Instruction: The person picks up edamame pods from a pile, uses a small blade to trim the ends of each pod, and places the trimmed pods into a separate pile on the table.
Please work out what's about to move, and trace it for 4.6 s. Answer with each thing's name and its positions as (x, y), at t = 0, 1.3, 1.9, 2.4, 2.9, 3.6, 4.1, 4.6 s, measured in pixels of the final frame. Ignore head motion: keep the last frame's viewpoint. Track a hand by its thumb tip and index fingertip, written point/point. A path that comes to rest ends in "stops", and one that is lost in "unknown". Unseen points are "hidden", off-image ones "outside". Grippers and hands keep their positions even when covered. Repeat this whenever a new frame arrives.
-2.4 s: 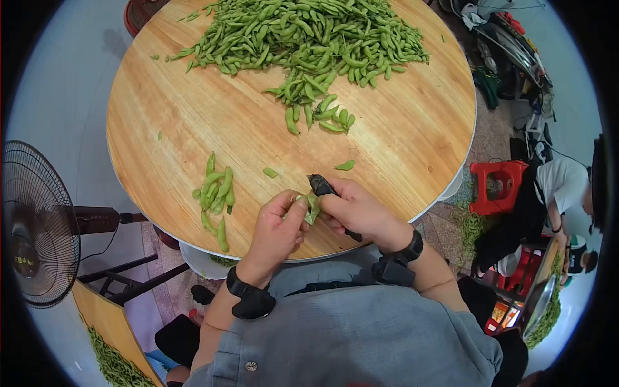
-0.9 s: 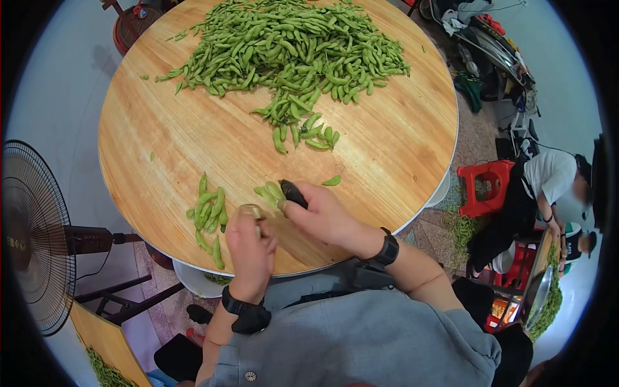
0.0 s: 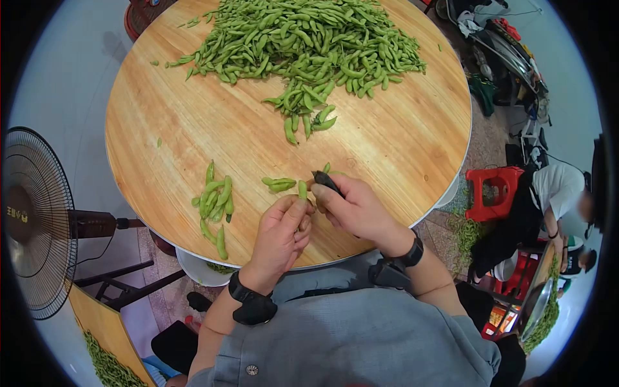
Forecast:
small black-handled blade: (327, 183) (328, 200) (325, 205) (313, 204) (312, 201) (313, 194) (320, 199) (313, 204)
green edamame pod: (303, 191) (306, 203) (305, 214) (295, 207) (297, 214) (303, 208) (303, 211) (298, 216)
left hand: (301, 202)/(312, 209) (295, 210)/(305, 229) (311, 212)/(311, 223) (285, 196)/(299, 202) (287, 200)/(301, 201) (284, 202)/(297, 212) (287, 205)/(294, 219) (284, 209)/(295, 223)
right hand: (316, 193)/(309, 194) (326, 212)/(307, 206) (316, 221)/(316, 222) (302, 214)/(313, 208) (306, 212)/(314, 201) (302, 209)/(301, 207) (308, 210)/(313, 208) (299, 220)/(304, 221)

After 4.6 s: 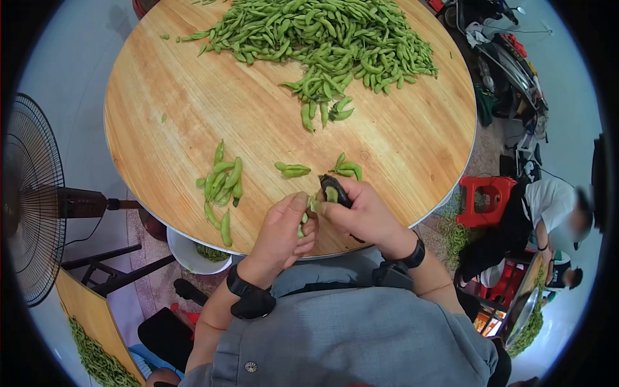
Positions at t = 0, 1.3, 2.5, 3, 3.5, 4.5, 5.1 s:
small black-handled blade: (335, 192) (382, 168) (359, 173) (355, 185) (348, 205) (353, 189) (369, 147)
green edamame pod: (312, 204) (275, 182) hidden hidden hidden hidden hidden
green edamame pod: hidden (346, 173) (330, 180) (320, 199) (322, 197) (327, 187) (346, 169)
left hand: (303, 195)/(313, 211) (279, 206)/(290, 204) (302, 177)/(308, 172) (330, 206)/(333, 207) (321, 203)/(326, 207) (326, 190)/(336, 196) (348, 167)/(352, 182)
right hand: (320, 207)/(324, 209) (372, 175)/(375, 168) (346, 179)/(352, 169) (340, 194)/(336, 189) (347, 212)/(334, 187) (346, 194)/(331, 187) (356, 151)/(352, 158)

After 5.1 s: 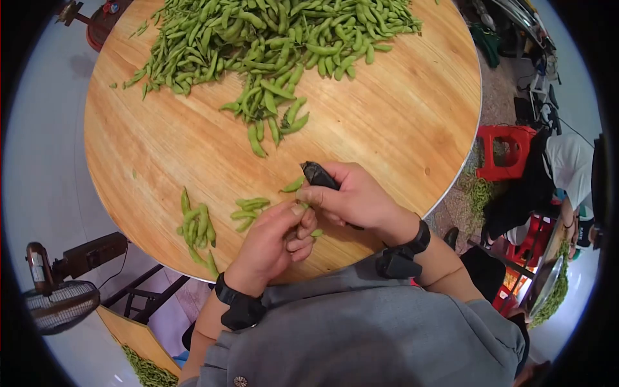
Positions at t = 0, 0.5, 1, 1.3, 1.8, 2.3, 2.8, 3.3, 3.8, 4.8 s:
small black-handled blade: (320, 178) (349, 273) (336, 278) (319, 254) (321, 213) (325, 225) (320, 237) (311, 238) (309, 236) (323, 239)
green edamame pod: (302, 204) (322, 282) (318, 287) (308, 259) (270, 218) (247, 216) hidden hidden hidden hidden
green edamame pod: hidden hidden hidden hidden hidden (307, 238) (302, 253) (289, 234) (294, 238) (299, 259)
left hand: (299, 208)/(307, 223) (320, 297)/(331, 301) (306, 292)/(311, 305) (304, 269)/(305, 281) (267, 223)/(278, 229) (259, 228)/(257, 206) (292, 251)/(304, 262) (288, 238)/(296, 247) (290, 245)/(296, 255) (290, 255)/(284, 280)
right hand: (302, 191)/(301, 197) (328, 289)/(334, 286) (318, 291)/(319, 291) (304, 267)/(308, 269) (302, 231)/(304, 226) (312, 245)/(312, 229) (307, 261)/(300, 242) (314, 246)/(292, 226) (307, 249)/(284, 234) (308, 258)/(301, 248)

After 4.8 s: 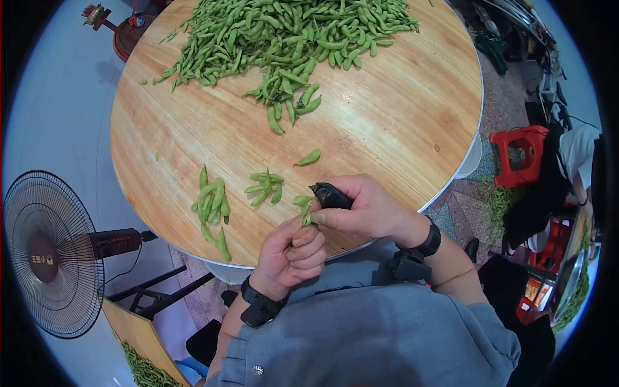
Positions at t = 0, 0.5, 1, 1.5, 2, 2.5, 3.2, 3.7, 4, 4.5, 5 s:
small black-handled blade: (332, 196) (334, 189) (324, 196) (306, 188) (303, 195) (300, 190) (331, 157) (314, 153) (312, 169) (321, 191) (316, 203)
green edamame pod: (308, 219) (309, 213) (311, 214) (288, 207) (286, 209) (273, 208) hidden hidden hidden hidden hidden
green edamame pod: (309, 159) (309, 159) (309, 159) (309, 159) (309, 159) (309, 159) (309, 159) (290, 159) (292, 181) (300, 200) (292, 197)
left hand: (299, 216)/(292, 243) (293, 203)/(303, 220) (308, 214)/(312, 230) (276, 206)/(285, 228) (278, 206)/(282, 222) (263, 199)/(271, 216) (267, 202)/(283, 205) (244, 196)/(252, 186) (245, 193)/(263, 197) (287, 206)/(299, 216) (285, 207)/(293, 211)
right hand: (317, 216)/(310, 207) (321, 209)/(323, 207) (314, 216)/(314, 215) (293, 205)/(294, 211) (291, 206)/(295, 195) (283, 205)/(283, 198) (320, 170)/(322, 159) (308, 163)/(310, 152) (305, 186)/(302, 168) (309, 202)/(302, 184) (316, 215)/(298, 195)

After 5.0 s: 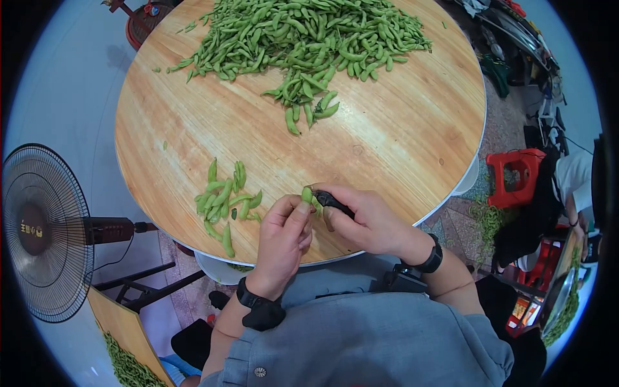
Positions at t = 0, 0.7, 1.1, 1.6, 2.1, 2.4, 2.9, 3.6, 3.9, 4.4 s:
small black-handled blade: (333, 202) (331, 196) (337, 182) (336, 187) (293, 186) (303, 184) (266, 187) (317, 194) (327, 201) (334, 201)
green edamame pod: (308, 195) (309, 194) (317, 202) (317, 212) (296, 217) (299, 215) (261, 197) stops
green edamame pod: (291, 122) (291, 122) (291, 122) (291, 122) (291, 122) (291, 122) (291, 122) (296, 188) (303, 196) (309, 199)
left hand: (302, 203)/(309, 208) (299, 198)/(308, 207) (323, 209)/(328, 222) (325, 213)/(325, 212) (275, 202)/(283, 207) (281, 205)/(289, 206) (229, 205)/(238, 200) (283, 195)/(296, 198) (299, 200)/(308, 208) (312, 207)/(306, 208)
right hand: (332, 213)/(315, 193) (330, 205)/(310, 192) (323, 198)/(327, 206) (324, 202)/(325, 207) (282, 197)/(291, 206) (290, 199)/(298, 205) (265, 195)/(275, 189) (309, 207)/(308, 196) (326, 211)/(311, 187) (332, 210)/(314, 181)

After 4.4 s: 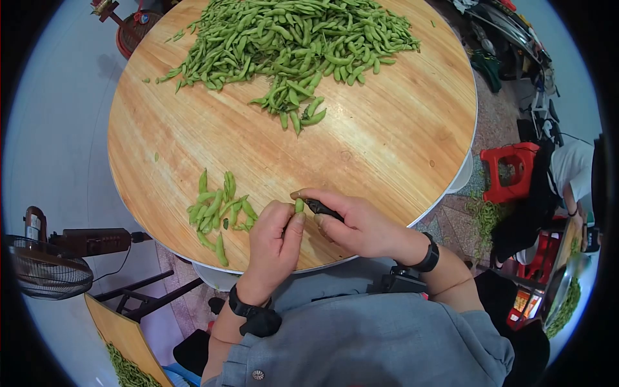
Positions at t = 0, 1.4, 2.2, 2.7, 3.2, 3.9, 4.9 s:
small black-handled blade: (322, 209) (325, 203) (325, 202) (323, 225) (314, 185) (310, 180) (314, 205)
green edamame pod: (299, 206) (311, 227) (303, 211) (307, 211) hidden hidden hidden
left hand: (300, 216)/(295, 217) (312, 222)/(315, 229) (290, 206)/(304, 206) (295, 217)/(306, 224) (257, 198)/(277, 208) (282, 198)/(296, 185) (290, 208)/(293, 210)
right hand: (320, 218)/(301, 190) (318, 225)/(317, 227) (308, 219)/(313, 210) (314, 230)/(328, 223) (306, 192)/(303, 174) (296, 190)/(287, 195) (313, 216)/(294, 190)

